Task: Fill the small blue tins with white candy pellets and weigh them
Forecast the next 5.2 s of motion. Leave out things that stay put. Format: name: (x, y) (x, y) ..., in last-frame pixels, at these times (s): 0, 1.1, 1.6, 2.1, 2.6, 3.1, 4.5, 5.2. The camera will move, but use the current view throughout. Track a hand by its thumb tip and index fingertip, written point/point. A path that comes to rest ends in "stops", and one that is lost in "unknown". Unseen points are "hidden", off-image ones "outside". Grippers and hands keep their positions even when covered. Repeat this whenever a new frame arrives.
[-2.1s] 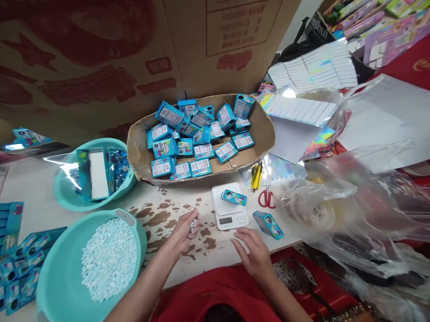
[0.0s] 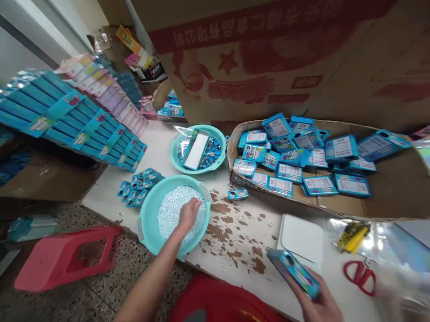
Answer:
small blue candy tin: (294, 273) (313, 238) (313, 238) (313, 238) (313, 238) (313, 238) (239, 253) (250, 258)
large teal basin of white pellets: (175, 215) (175, 215) (175, 215) (175, 215) (176, 217) (208, 244) (227, 251) (227, 251)
handful of white candy pellets: hidden hidden (182, 218) (186, 219) (193, 235) (203, 234) (229, 255) hidden
left hand: (203, 202)/(201, 207) (203, 221)/(197, 227) (187, 204)/(185, 211) (190, 207)/(186, 213) (201, 221)/(196, 228) (209, 221)/(206, 228) (220, 228)/(223, 245) (227, 204)/(224, 198)
right hand: (291, 277)/(294, 268) (324, 251)/(344, 245) (350, 283)/(351, 280) (319, 271)/(324, 273) (204, 226)/(213, 230) (248, 264)/(257, 272) (242, 259)/(239, 251) (257, 269)/(254, 256)

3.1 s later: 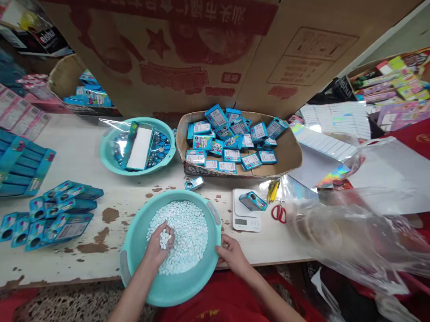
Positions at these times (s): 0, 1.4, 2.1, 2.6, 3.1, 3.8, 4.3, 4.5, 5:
small blue candy tin: (194, 183) (194, 183) (194, 183) (168, 182) (149, 193) (118, 211) stops
small blue candy tin: (253, 201) (204, 239) (215, 239) (259, 206) (255, 201) stops
large teal basin of white pellets: (172, 246) (191, 243) stops
handful of white candy pellets: (165, 238) (193, 243) hidden hidden hidden hidden hidden hidden hidden
left hand: (170, 222)/(167, 231) (180, 221)/(186, 237) (185, 197)/(181, 192) (176, 184)/(164, 184) unknown
right hand: (213, 245)/(222, 248) (207, 243)/(203, 237) (220, 244)/(216, 235) (260, 210)/(261, 203) (258, 210)/(265, 195) (280, 234)/(280, 227) (276, 227)/(274, 222) (277, 227)/(274, 223) (273, 229)/(271, 224)

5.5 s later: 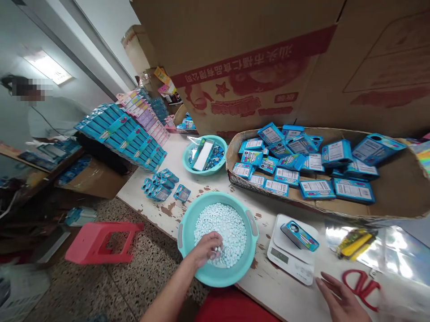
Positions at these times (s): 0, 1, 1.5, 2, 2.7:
small blue candy tin: (300, 236) (300, 236) (300, 236) (300, 236) (169, 206)
left hand: (225, 241)/(224, 243) (294, 222)/(303, 225) (240, 221)/(240, 222) (226, 238)/(226, 238) (173, 208)/(171, 202)
right hand: (318, 278)/(321, 275) (346, 289)/(342, 284) (343, 286)/(340, 282) (310, 252)/(324, 242) (211, 209)/(216, 196)

